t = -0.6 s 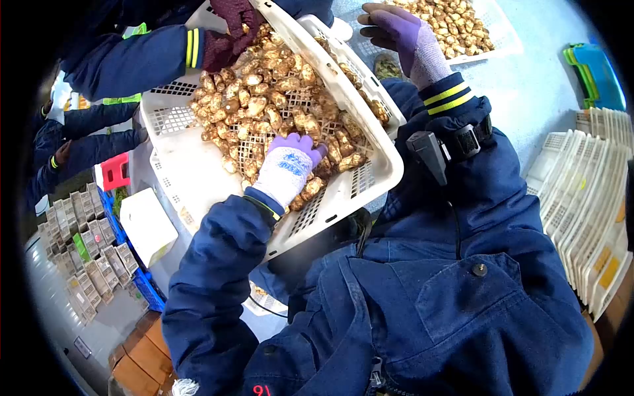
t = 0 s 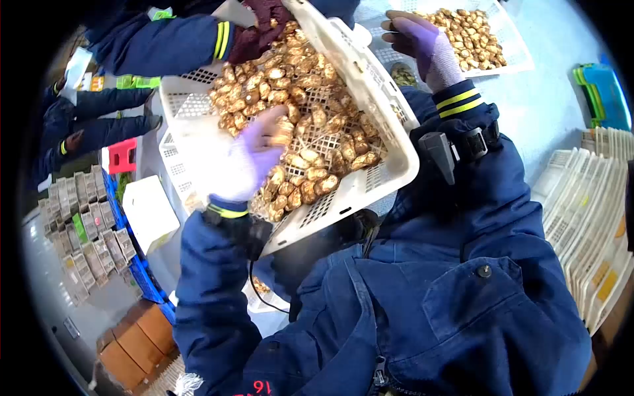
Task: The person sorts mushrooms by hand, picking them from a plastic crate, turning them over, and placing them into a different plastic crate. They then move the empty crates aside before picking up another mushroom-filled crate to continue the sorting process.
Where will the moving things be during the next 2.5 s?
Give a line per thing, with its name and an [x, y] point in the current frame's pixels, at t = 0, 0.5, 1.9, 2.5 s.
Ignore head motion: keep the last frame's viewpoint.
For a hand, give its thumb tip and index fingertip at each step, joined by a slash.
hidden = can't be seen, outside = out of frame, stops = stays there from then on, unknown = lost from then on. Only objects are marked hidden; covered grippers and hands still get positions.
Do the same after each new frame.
short brown-and-cream mushroom: [281, 132] [211, 289] hidden hidden
long cream-and-brown mushroom: hidden hidden [223, 164] [224, 286]
left hand: [279, 151]/[276, 114] [213, 297]/[208, 281] [217, 163]/[231, 144] [183, 256]/[184, 248]

